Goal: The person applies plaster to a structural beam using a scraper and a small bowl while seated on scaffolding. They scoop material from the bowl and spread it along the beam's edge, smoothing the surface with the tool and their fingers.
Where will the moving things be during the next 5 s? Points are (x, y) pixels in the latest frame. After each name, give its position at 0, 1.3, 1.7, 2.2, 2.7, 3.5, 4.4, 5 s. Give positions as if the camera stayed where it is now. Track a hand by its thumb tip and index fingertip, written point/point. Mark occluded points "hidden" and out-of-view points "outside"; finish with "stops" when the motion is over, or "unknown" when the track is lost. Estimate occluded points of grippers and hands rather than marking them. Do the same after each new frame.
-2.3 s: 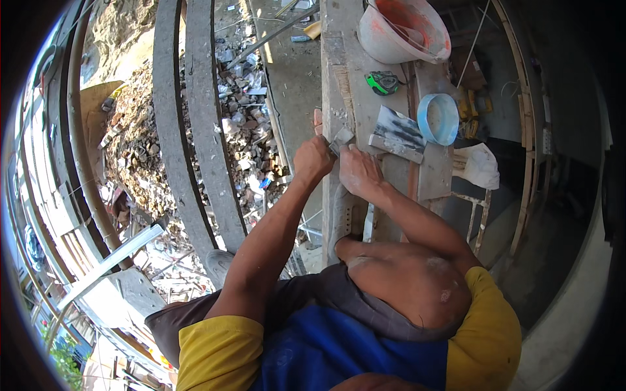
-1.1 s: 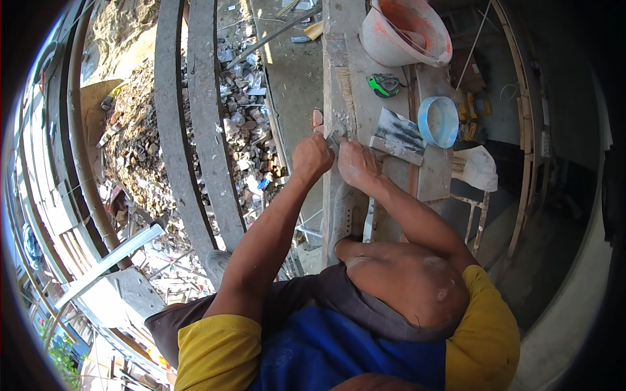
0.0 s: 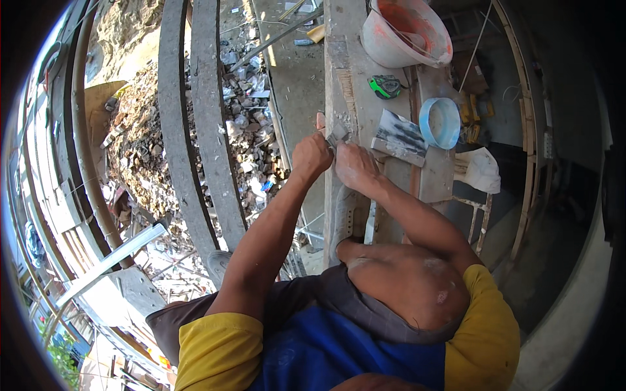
wide metal scraper blade: (401, 137) (401, 137) (401, 137) (401, 137) (400, 140) (371, 132) (371, 132) (342, 108)
wooden-handled putty knife: (333, 141) (358, 123) (361, 120) (357, 134) hidden hidden hidden hidden
worn sandpaper piece: hidden (410, 156) (416, 156) (416, 162) (423, 167) (398, 147) (390, 144) (381, 135)
left hand: (327, 146)/(318, 145) (358, 138)/(352, 122) (357, 135)/(351, 122) (355, 140)/(352, 129) (369, 147)/(372, 131) unknown
right hand: (343, 156)/(342, 153) (414, 150)/(416, 149) (421, 154)/(424, 151) (420, 159)/(420, 153) (428, 169)/(426, 159) (392, 158)/(386, 144) (391, 139)/(385, 127) (386, 131)/(385, 120)

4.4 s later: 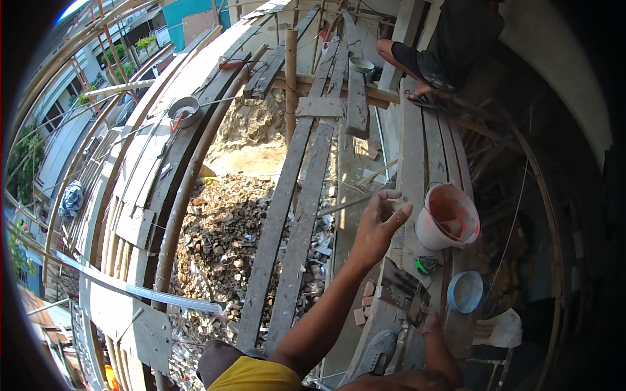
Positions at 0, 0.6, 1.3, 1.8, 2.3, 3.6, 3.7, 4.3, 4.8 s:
wide metal scraper blade: (400, 286) (389, 277) (377, 302) (379, 299) (382, 303) (391, 309) stops
worn sandpaper piece: (420, 308) (414, 301) (384, 307) (387, 292) (394, 296) (396, 314) (402, 306) (410, 305) (394, 312)
left hand: (404, 207)/(393, 199) (378, 281)/(381, 281) (358, 307)/(362, 305) (363, 304)/(366, 303) (363, 308)/(366, 305) (380, 312)/(380, 314) stops
right hand: (421, 304)/(418, 296) (418, 298)/(419, 290) (379, 310)/(381, 303) (379, 299)/(382, 292) (386, 303)/(389, 299) (397, 316)/(398, 309) (395, 314)/(395, 308) (399, 311)/(401, 303) (392, 311)/(394, 304)

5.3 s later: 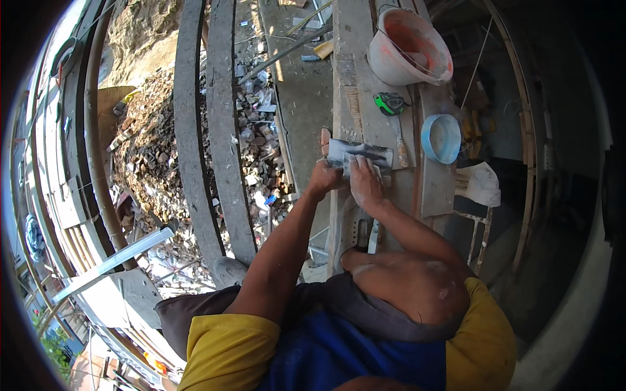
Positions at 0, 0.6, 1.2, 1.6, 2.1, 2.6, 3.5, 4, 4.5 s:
worn sandpaper piece: (358, 164) (354, 166) (357, 160) (362, 163) (372, 161) (388, 155) (389, 156) (393, 158) (386, 156)
right hand: (356, 169)/(357, 156) (351, 171)/(352, 157) (357, 164)/(358, 153) (362, 163)/(363, 151) (377, 168)/(375, 156) (382, 164)/(380, 151) (386, 165)/(387, 154) (386, 169)/(387, 154) (382, 171)/(383, 157)

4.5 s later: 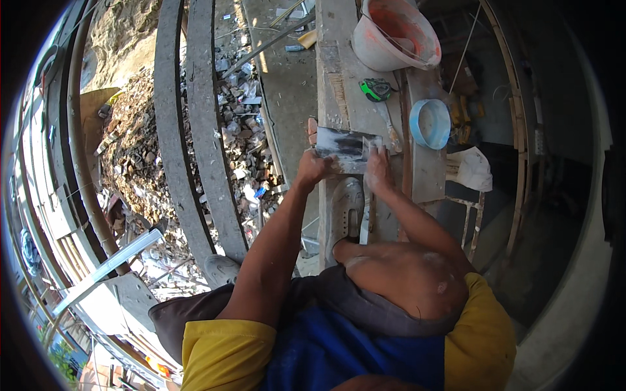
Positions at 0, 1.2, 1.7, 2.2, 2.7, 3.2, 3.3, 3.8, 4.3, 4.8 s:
wide metal scraper blade: (347, 151) (350, 150) (347, 150) (349, 153) (348, 149) (349, 150) (348, 150) (351, 151) (358, 142) (361, 140)
worn sandpaper piece: (374, 146) (383, 145) (366, 149) (368, 154) (379, 145) (382, 146) (374, 146) (384, 148) (354, 157) (348, 150)
left hand: (334, 157)/(335, 160) (334, 156)/(334, 158) (333, 157)/(334, 160) (334, 157)/(335, 160) (333, 157)/(334, 159) (333, 158)/(333, 159) (334, 156)/(335, 158) (336, 156)/(337, 160) (343, 153)/(337, 149) (339, 149)/(334, 145)
right hand: (371, 161)/(371, 147) (375, 153)/(377, 145) (368, 156)/(369, 147) (373, 159)/(374, 146) (377, 159)/(377, 147) (373, 157)/(377, 147) (373, 159)/(376, 149) (380, 159)/(384, 151) (359, 166)/(352, 149) (351, 153)/(349, 137)

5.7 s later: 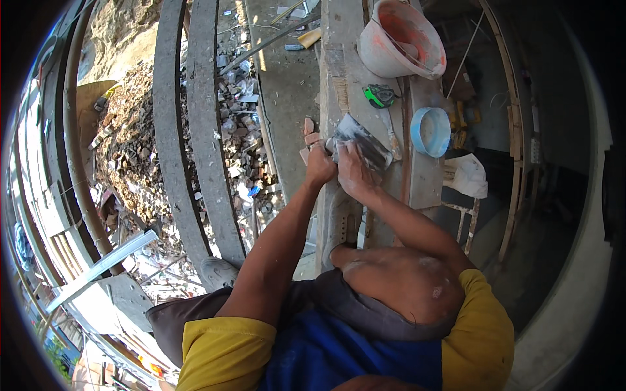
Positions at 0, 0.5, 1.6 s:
worn sandpaper piece: (342, 150) (350, 123) (351, 120)
right hand: (346, 154)/(346, 137) (350, 139)/(350, 124) (344, 143)/(345, 121)

